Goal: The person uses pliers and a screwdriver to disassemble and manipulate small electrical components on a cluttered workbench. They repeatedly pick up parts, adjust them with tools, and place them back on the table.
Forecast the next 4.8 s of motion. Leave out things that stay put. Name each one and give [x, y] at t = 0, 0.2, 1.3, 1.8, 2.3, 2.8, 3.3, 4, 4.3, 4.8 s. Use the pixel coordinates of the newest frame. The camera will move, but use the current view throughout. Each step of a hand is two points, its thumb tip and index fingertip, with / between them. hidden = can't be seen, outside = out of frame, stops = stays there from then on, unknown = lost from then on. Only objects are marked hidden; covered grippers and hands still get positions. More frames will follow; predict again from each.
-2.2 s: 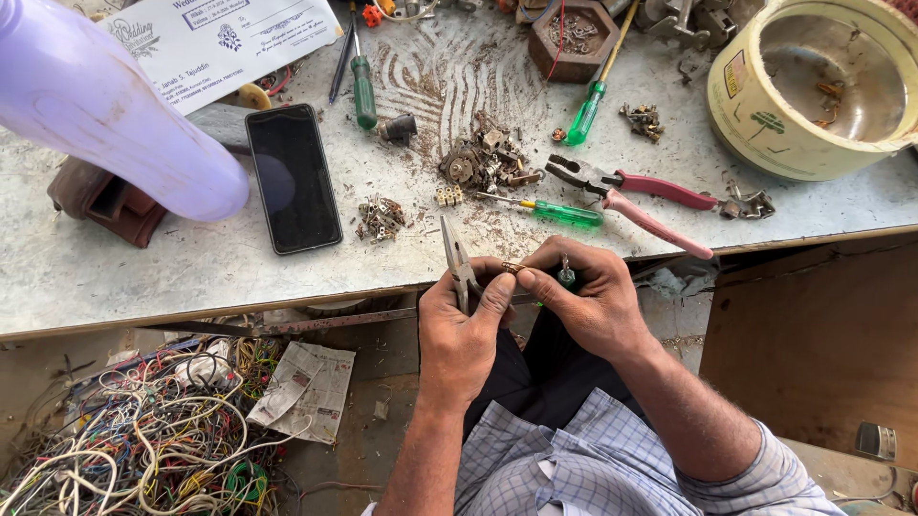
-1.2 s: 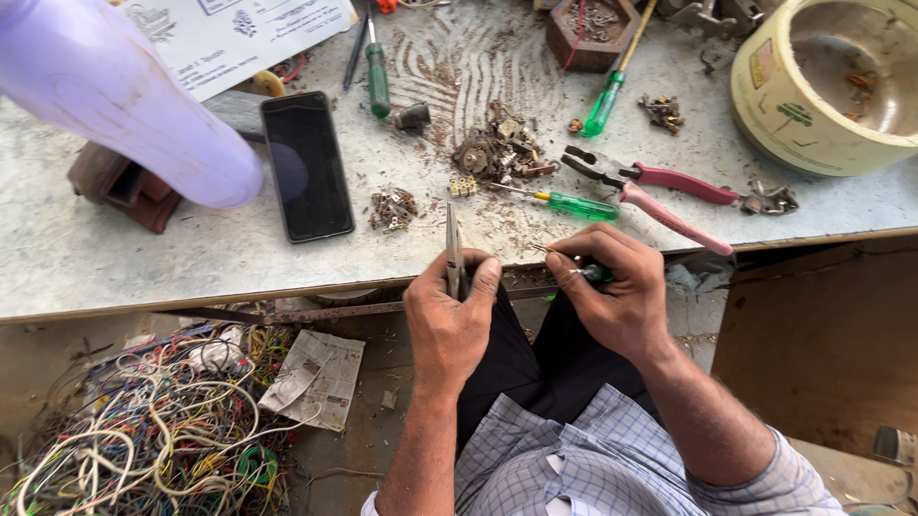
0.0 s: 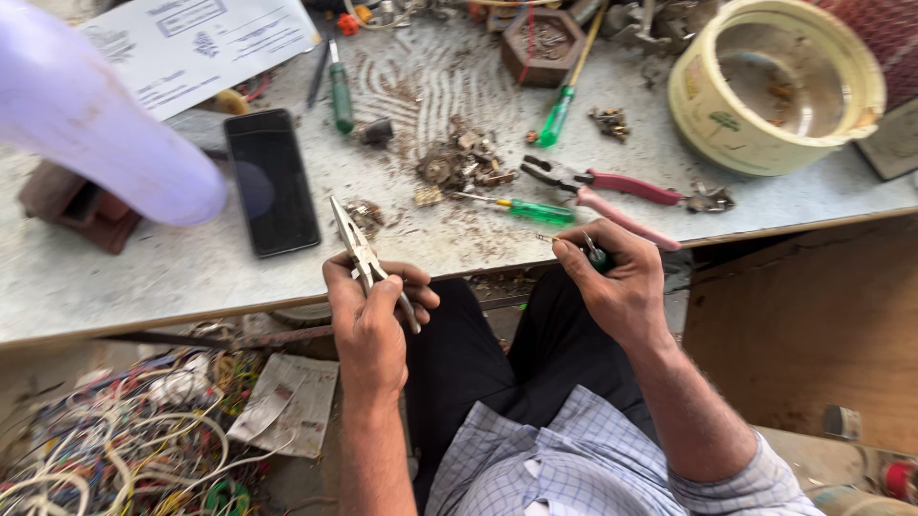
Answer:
grey needle-nose pliers: [366, 261] [393, 257] [390, 246] [392, 253] [386, 253] [389, 252] [388, 249] [388, 248] [386, 251] [409, 252]
green-handled screwdriver with steel shaft: [597, 255] [642, 205] [634, 146] [534, 173] [517, 208] [499, 196] [518, 189] [511, 193] [486, 186] [536, 208]
small brass electrical terminal: [551, 239] [590, 174] hidden hidden hidden hidden hidden hidden hidden hidden
left hand: [388, 279]/[375, 253] [409, 272]/[402, 257] [402, 259]/[424, 268] [404, 266]/[434, 264] [402, 265]/[430, 264] [405, 265]/[431, 264] [405, 266]/[430, 262] [406, 265]/[429, 262] [404, 267]/[426, 263] [418, 265]/[443, 265]
right hand: [558, 246]/[563, 244] [604, 186]/[613, 185] [596, 146]/[587, 141] [508, 180]/[506, 170] [497, 217]/[505, 206] [479, 204]/[492, 193] [485, 195]/[490, 186] [485, 200]/[492, 186] [466, 191]/[475, 183] [492, 211]/[489, 202]

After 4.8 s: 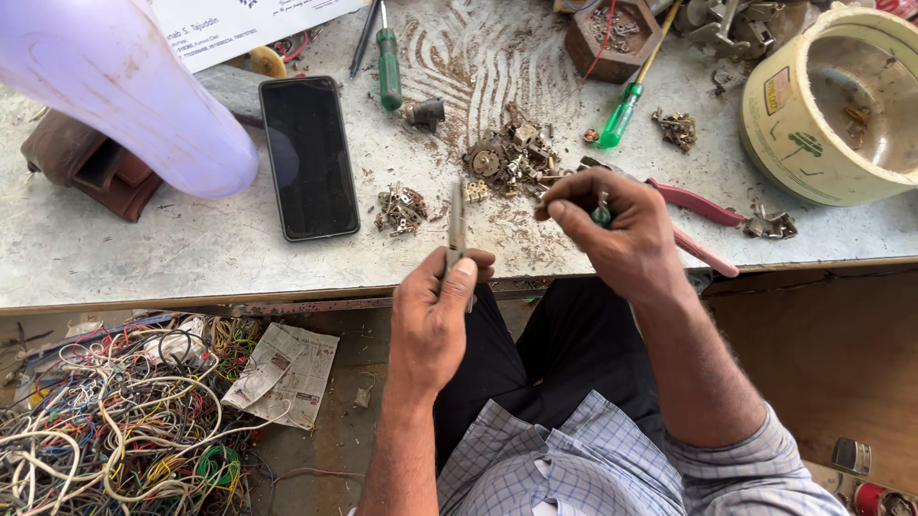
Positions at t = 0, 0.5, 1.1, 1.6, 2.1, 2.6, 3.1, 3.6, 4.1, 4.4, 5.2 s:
grey needle-nose pliers: [456, 244] [528, 254] [526, 256] [525, 258] [526, 258] [520, 258] [521, 259] [521, 257] [511, 263] [507, 259] [468, 252]
green-handled screwdriver with steel shaft: [602, 214] [618, 250] [604, 267] [600, 273] [596, 272] [587, 276] [586, 285] [586, 289] [583, 287] [581, 286] [556, 223]
small brass pin with screw: [541, 209] [549, 220] [545, 225] [542, 230] [545, 229] [537, 231] [535, 236] [535, 242] [526, 250] [523, 248] [479, 239]
left hand: [467, 260]/[489, 261] [533, 280]/[545, 288] [537, 281]/[545, 296] [535, 282]/[542, 301] [535, 281]/[543, 306] [533, 286]/[545, 285] [534, 284]/[545, 279] [533, 284]/[540, 284] [545, 285]/[535, 292] [538, 291]/[528, 297] [523, 274]/[485, 301]
right hand: [553, 210]/[549, 200] [562, 230]/[563, 219] [554, 239]/[560, 225] [552, 241]/[561, 229] [555, 238]/[564, 226] [545, 241]/[555, 228] [542, 248]/[557, 235] [543, 251]/[556, 241] [537, 258]/[545, 246] [533, 257]/[541, 246] [556, 238]/[559, 198]

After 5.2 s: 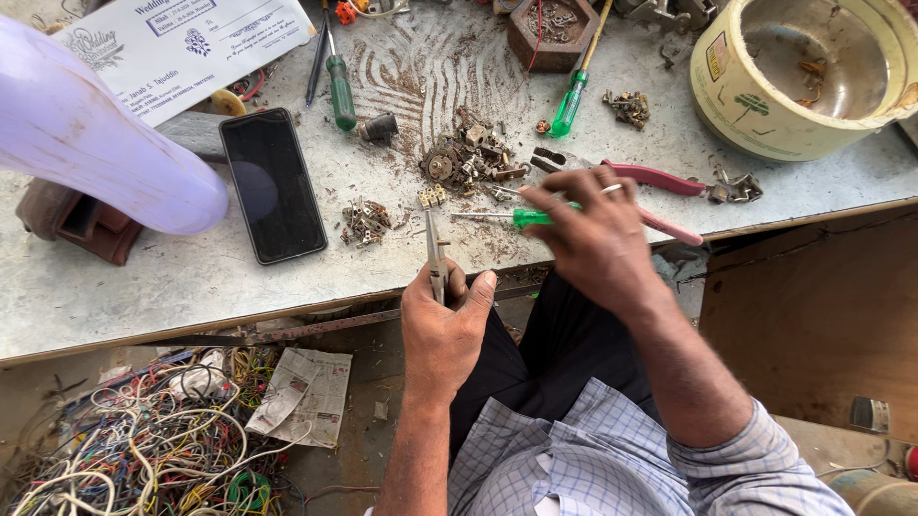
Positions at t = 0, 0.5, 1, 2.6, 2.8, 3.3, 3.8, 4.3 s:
grey needle-nose pliers: [435, 258] [442, 242] [447, 250] [478, 285] [481, 286] [490, 295] [393, 302] [465, 311]
red and pink handled combination pliers: [605, 172] [614, 165] [619, 173] [552, 342] [556, 343] [558, 340] [808, 266] [660, 305]
small brass pin with screw: [443, 244] [452, 235] [457, 240] [502, 273] [506, 275] [513, 281] hidden hidden
left hand: [490, 272]/[457, 303] [499, 261]/[463, 294] [504, 269]/[467, 299] [474, 262]/[468, 292] [469, 263]/[464, 294] [477, 269]/[472, 308] [486, 281]/[445, 325] [536, 317]/[519, 324]
right hand: [526, 232]/[521, 192] [615, 206]/[620, 154] [624, 192]/[635, 153] [524, 371]/[516, 367] [523, 373]/[514, 366] [510, 381]/[528, 372] [698, 273]/[700, 285] [604, 345]/[616, 334]

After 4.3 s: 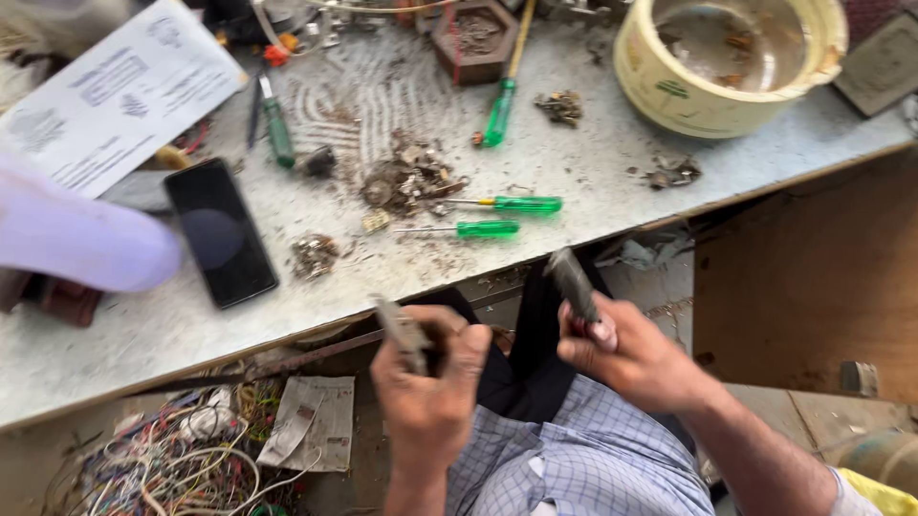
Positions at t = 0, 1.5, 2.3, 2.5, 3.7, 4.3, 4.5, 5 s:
grey needle-nose pliers: [403, 335] [294, 294] [304, 294] [304, 293] [400, 275] [439, 272] [448, 275] [449, 272]
red and pink handled combination pliers: [585, 307] [548, 316] [611, 113] [614, 99] [549, 180] [530, 177] stops
left hand: [476, 332]/[461, 341] [319, 301]/[316, 288] [334, 305]/[337, 302] [337, 307]/[340, 305] [424, 299]/[440, 300] [457, 306]/[470, 305] [467, 311]/[481, 307] [464, 300]/[471, 260]
right hand: [561, 348]/[572, 335] [535, 360]/[542, 353] [632, 129]/[660, 134] [637, 125]/[671, 114] [537, 204]/[578, 176] [495, 240]/[489, 215] [462, 276]/[457, 254] [538, 178]/[543, 169]

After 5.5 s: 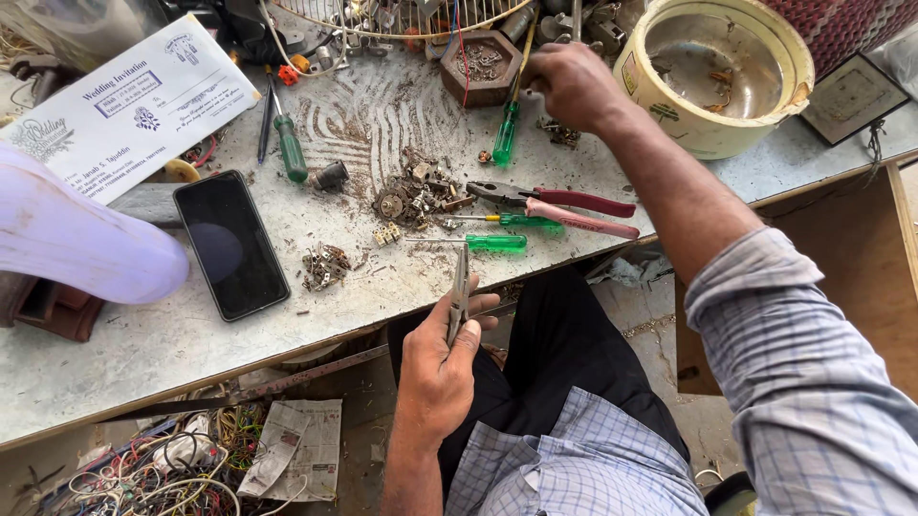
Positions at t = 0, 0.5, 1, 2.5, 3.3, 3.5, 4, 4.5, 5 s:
grey needle-nose pliers: [459, 294] [457, 294] [457, 294] [390, 293] [433, 298] [435, 299] [439, 300] [427, 304] [414, 292]
small brass electrical connector: hidden hidden hidden hidden [483, 298] [490, 295] [490, 293] [474, 313] [474, 322]
left hand: [471, 323]/[475, 278] [467, 325]/[475, 279] [468, 327]/[474, 287] [402, 309]/[404, 315] [446, 315]/[443, 315] [447, 318]/[446, 317] [452, 321]/[448, 322] [462, 322]/[443, 325] [462, 318]/[445, 310]
right hand: [538, 76]/[527, 81] [557, 115]/[544, 114] [573, 112]/[545, 108] [429, 221]/[417, 223] [501, 298]/[485, 285] [506, 294]/[493, 286] [504, 290]/[493, 286] [489, 322]/[488, 300] [482, 340]/[485, 314]

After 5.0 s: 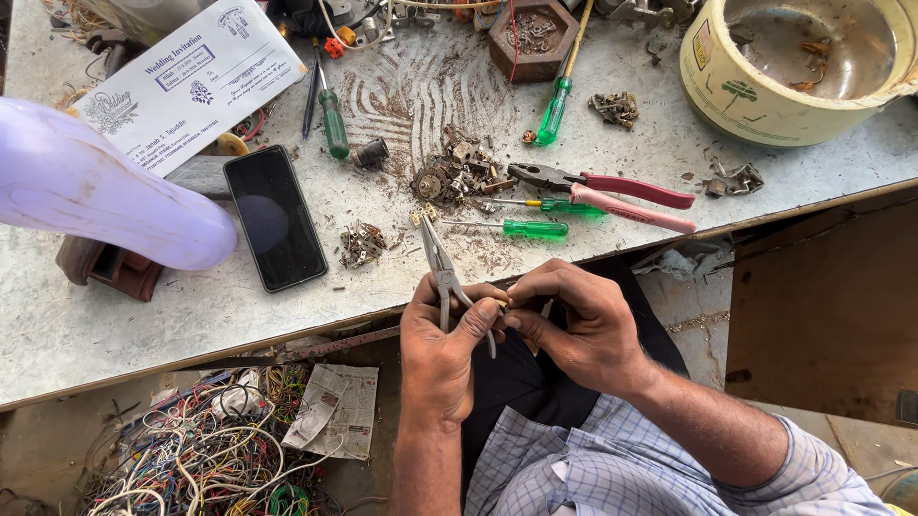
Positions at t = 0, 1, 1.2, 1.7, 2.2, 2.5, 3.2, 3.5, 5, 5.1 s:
grey needle-nose pliers: [443, 272] [447, 270] [434, 269] [415, 272] [406, 275] [399, 275] [403, 280] [399, 277] [411, 284] [415, 283]
green-handled screwdriver with steel shaft: [514, 228] [514, 228] [514, 228] [524, 233] [541, 300] [546, 304] [547, 329] [540, 333] [549, 341] [557, 326]
small brass electrical connector: [503, 307] [494, 295] [484, 288] [464, 288] [453, 288] [455, 292] [458, 297] [455, 291] [462, 298] [462, 297]
left hand: [491, 301]/[474, 292] [487, 296]/[475, 268] [474, 289]/[465, 269] [452, 288]/[446, 267] [446, 291]/[435, 267] [447, 291]/[432, 267] [453, 295]/[438, 269] [456, 295]/[434, 265] [462, 305]/[451, 286] [464, 305]/[454, 287]
right hand: [510, 325]/[514, 299] [500, 308]/[506, 296] [498, 294]/[502, 273] [540, 249]/[543, 230] [562, 306]/[550, 294] [584, 313]/[555, 298] [554, 340]/[552, 318] [547, 348]/[544, 328] [546, 347]/[539, 315] [551, 335]/[549, 302]

